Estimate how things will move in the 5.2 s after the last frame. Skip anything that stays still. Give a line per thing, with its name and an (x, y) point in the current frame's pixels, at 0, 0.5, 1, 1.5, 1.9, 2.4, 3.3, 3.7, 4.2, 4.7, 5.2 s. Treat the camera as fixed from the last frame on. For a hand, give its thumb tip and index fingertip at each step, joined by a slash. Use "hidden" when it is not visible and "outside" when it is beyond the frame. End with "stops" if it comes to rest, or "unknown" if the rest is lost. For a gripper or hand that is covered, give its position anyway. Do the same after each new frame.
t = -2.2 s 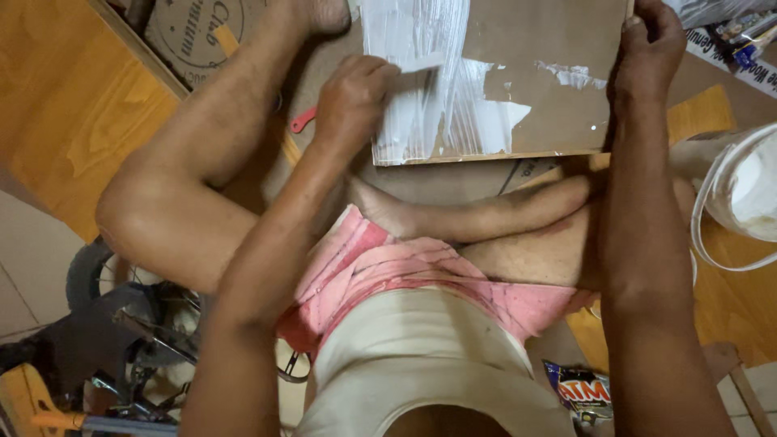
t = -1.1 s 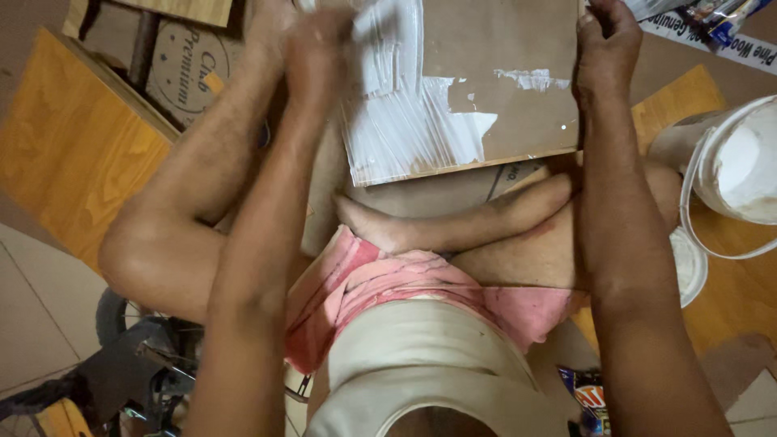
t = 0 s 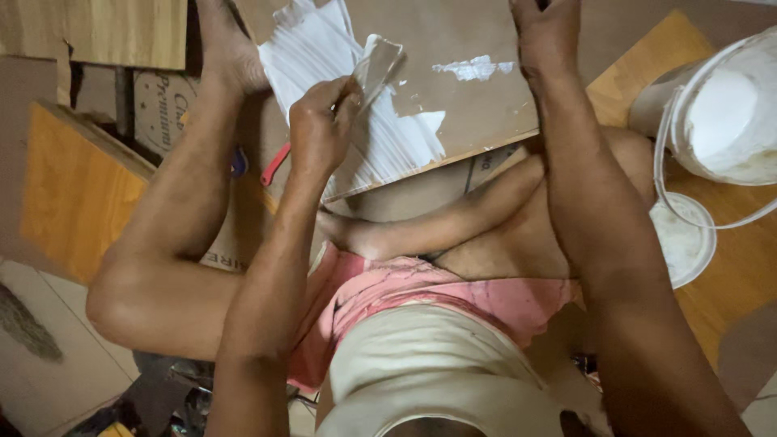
brown wooden board with white glue: (398, 63) (389, 44) (403, 42) (409, 38) (396, 30) (395, 32) (395, 34) (401, 36) (410, 33) (408, 30) (390, 41)
flat glue spreader card: (378, 66) outside (415, 98) outside outside outside outside outside outside (281, 15) outside
left hand: (352, 99)/(352, 86) (403, 41)/(400, 34) (397, 128)/(400, 124) outside outside outside outside outside outside (274, 32)/(266, 23) (389, 20)/(389, 4)
right hand: outside outside outside (513, 4)/outside outside (511, 2)/outside outside outside (519, 3)/outside outside outside

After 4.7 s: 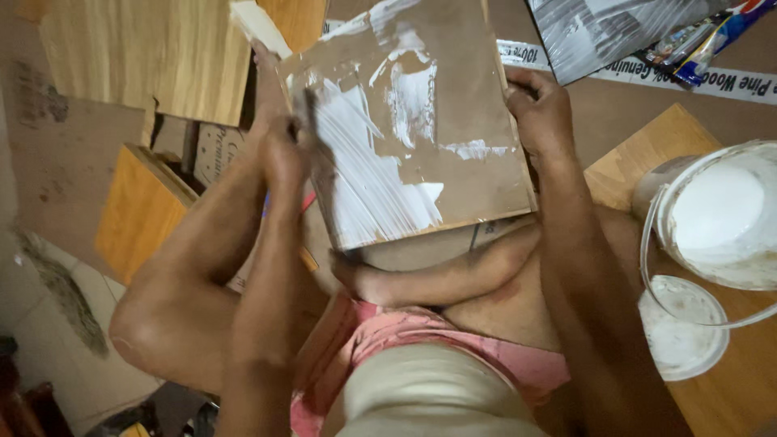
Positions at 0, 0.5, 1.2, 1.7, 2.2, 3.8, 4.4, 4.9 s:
brown wooden board with white glue: (410, 121) (398, 128) (399, 130) (393, 138) (391, 141) hidden hidden (404, 138)
flat glue spreader card: (308, 112) (407, 90) (355, 85) (481, 193) (440, 196) (432, 247) (412, 254) (387, 259)
left hand: (302, 124)/(296, 118) (390, 118)/(391, 105) (342, 112)/(353, 119) (450, 214)/(449, 208) (415, 229)/(417, 220) (416, 271)/(422, 255) (389, 269)/(393, 258) (350, 269)/(352, 259)
right hand: (505, 93)/(500, 77) (539, 75)/(525, 72) (522, 81)/(512, 72) (511, 83)/(501, 75) (513, 88)/(504, 86) unknown

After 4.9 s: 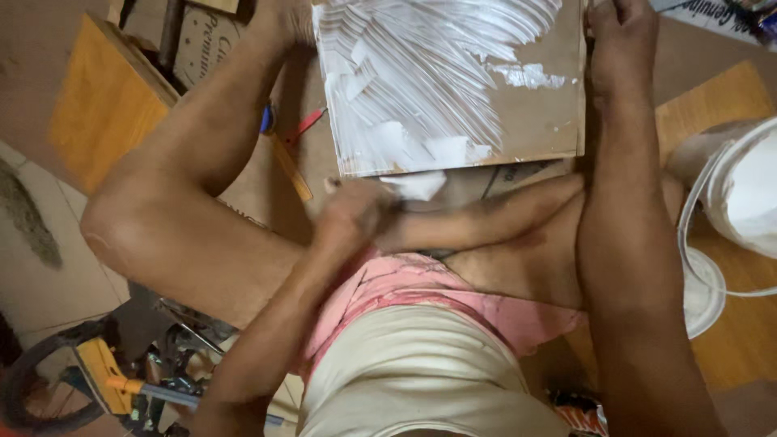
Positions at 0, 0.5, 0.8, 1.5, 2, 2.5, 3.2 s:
brown wooden board with white glue: (452, 55) (452, 51) (478, 32) (492, 33) (491, 33) (492, 30) (488, 39)
flat glue spreader card: (413, 187) (322, 121) (313, 6) (420, 110) (340, 15) outside (374, 70)
left hand: (371, 190)/(374, 180) (315, 135)/(322, 126) (308, 27)/(315, 21) (394, 136)/(396, 131) (334, 53)/(335, 49) (306, 29)/(307, 22) (356, 109)/(358, 99)
right hand: (594, 3)/(587, 8) (606, 8)/outside (623, 83)/(599, 61) (588, 125)/(567, 104) (588, 124)/(567, 104) (585, 123)/(565, 103) (582, 121)/(563, 101)

